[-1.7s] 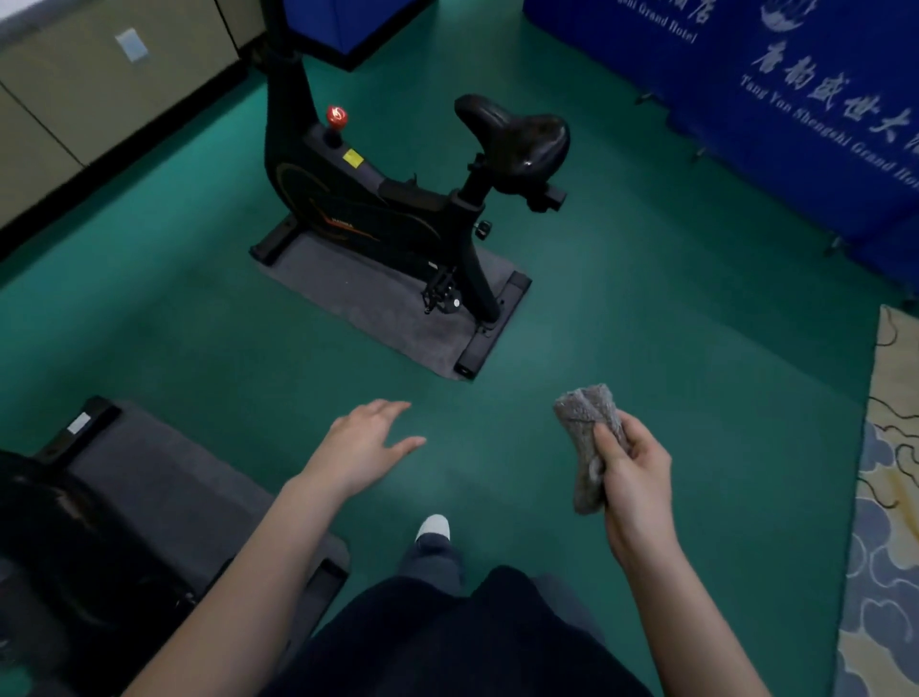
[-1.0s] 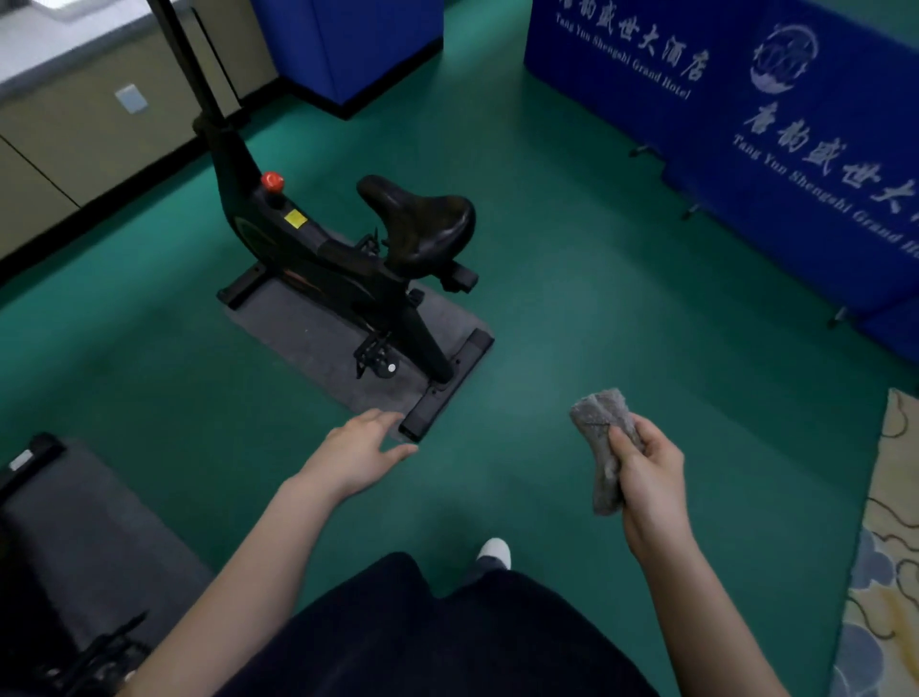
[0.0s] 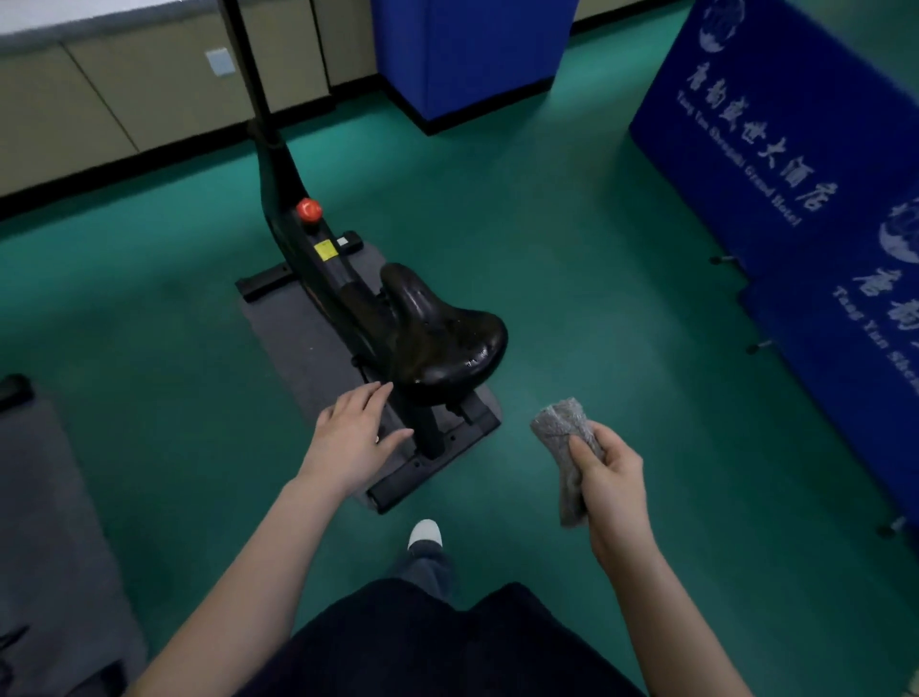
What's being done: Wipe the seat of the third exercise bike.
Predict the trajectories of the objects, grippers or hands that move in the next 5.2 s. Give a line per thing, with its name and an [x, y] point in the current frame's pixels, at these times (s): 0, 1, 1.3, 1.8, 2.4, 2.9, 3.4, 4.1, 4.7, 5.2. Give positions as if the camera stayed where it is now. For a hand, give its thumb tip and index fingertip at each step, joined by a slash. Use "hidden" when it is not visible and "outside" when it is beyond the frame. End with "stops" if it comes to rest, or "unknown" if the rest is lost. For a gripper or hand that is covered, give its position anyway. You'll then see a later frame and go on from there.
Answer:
gray rag: [567, 453] [443, 248] [390, 269] [392, 262] [392, 349] [404, 365] [427, 296] [439, 281] [447, 289] [486, 310]
left hand: [410, 424]/[388, 378] [452, 353]/[386, 331] [464, 379]/[393, 346] [463, 377]/[393, 352] [454, 391]/[392, 376] [452, 386]/[393, 378] [461, 377]/[391, 349] [457, 368]/[403, 344] [459, 359]/[405, 341] [458, 355]/[406, 340]
right hand: [572, 438]/[559, 428] [451, 253]/[438, 253] [409, 273]/[388, 272] [410, 261]/[390, 260] [407, 341]/[386, 349] [414, 358]/[400, 370] [439, 292]/[423, 297] [445, 278]/[433, 277] [445, 286]/[434, 283] [487, 313]/[475, 309]

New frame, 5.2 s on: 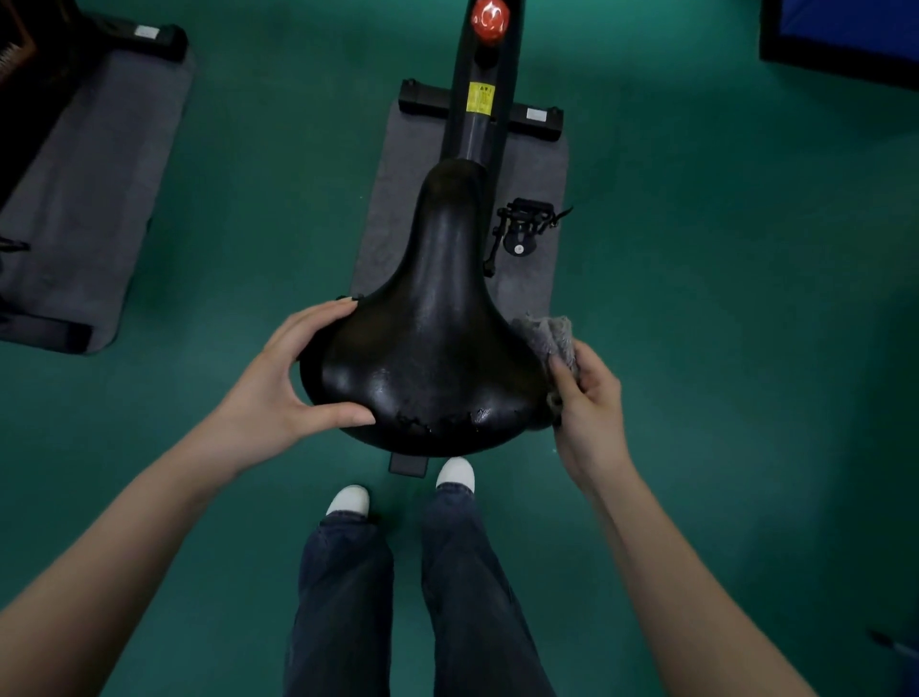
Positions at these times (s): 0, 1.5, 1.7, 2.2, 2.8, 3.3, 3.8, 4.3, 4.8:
gray rag: [550, 352] [308, 459] [486, 493] [444, 422] [532, 402] [439, 404] [306, 396] [267, 428] [228, 670]
left hand: [377, 411]/[361, 304] [309, 343]/[350, 299] [310, 386]/[352, 307] [316, 387]/[351, 305] [315, 386]/[348, 306] [317, 387]/[349, 307] [305, 357]/[333, 305] [235, 386]/[264, 349] [125, 467]/[175, 411]
right hand: [548, 358]/[536, 338] [322, 475]/[330, 463] [492, 503]/[492, 488] [419, 446]/[451, 421] [524, 407]/[547, 387] [431, 404]/[452, 383] [297, 410]/[308, 379] [267, 430]/[292, 400] [244, 643]/[242, 614]

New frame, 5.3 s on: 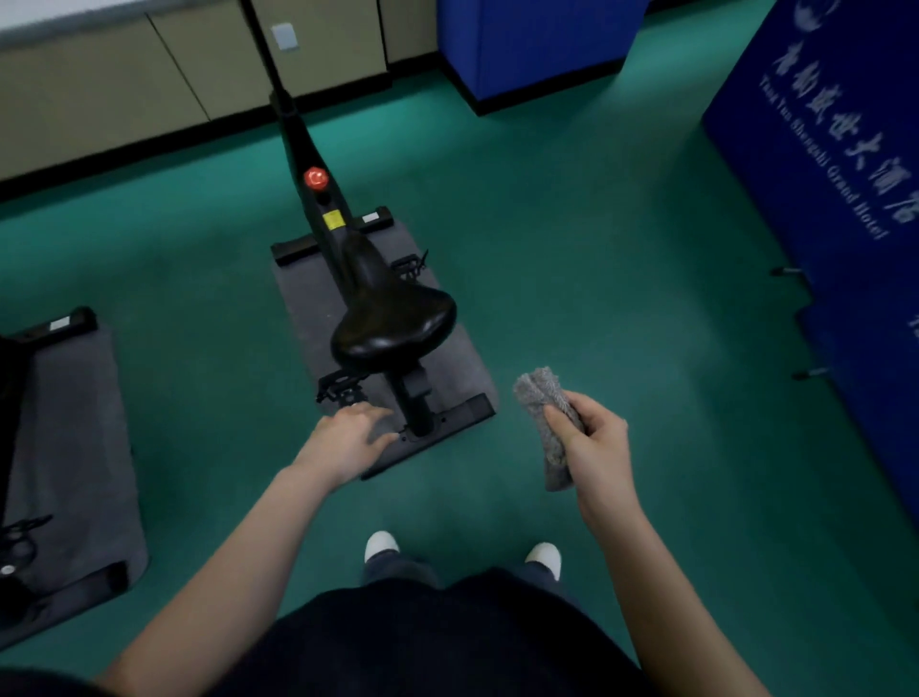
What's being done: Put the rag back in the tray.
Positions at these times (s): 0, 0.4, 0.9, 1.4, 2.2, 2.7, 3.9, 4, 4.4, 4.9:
gray rag: [550, 420] [822, 430] [791, 313] [700, 158] [683, 9] outside outside outside outside outside
left hand: [398, 430]/[392, 405] [615, 410]/[597, 384] [630, 318]/[611, 302] [555, 202]/[536, 200] [575, 78]/[553, 86] [507, 22]/[488, 28] outside outside outside outside
right hand: [546, 408]/[542, 397] [812, 416]/[818, 404] [787, 305]/[782, 297] [693, 155]/[692, 142] [676, 7]/outside outside outside outside outside outside

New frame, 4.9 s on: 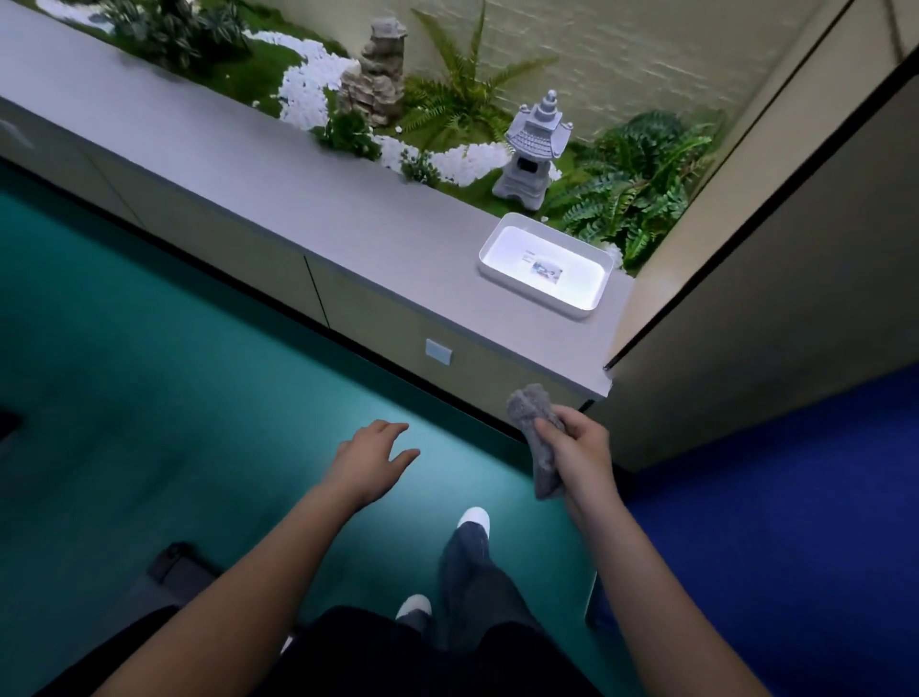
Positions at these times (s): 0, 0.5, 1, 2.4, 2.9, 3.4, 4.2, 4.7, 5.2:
gray rag: [537, 433] [587, 325] [592, 251] [569, 147] [569, 147] [566, 149] [573, 168] [559, 221] [544, 262]
left hand: [415, 445]/[404, 420] [500, 313]/[488, 296] [524, 248]/[517, 236] [566, 147]/[581, 140] [566, 140]/[579, 145] [554, 140]/[574, 126] [560, 140]/[561, 143] [549, 199]/[543, 203] [534, 244]/[530, 245]
right hand: [534, 422]/[529, 412] [585, 314]/[580, 308] [591, 243]/[589, 236] [576, 145]/[580, 132] [569, 156]/[582, 143] [586, 170]/[575, 167] [603, 165]/[598, 169] [576, 216]/[577, 219] [561, 264]/[563, 261]

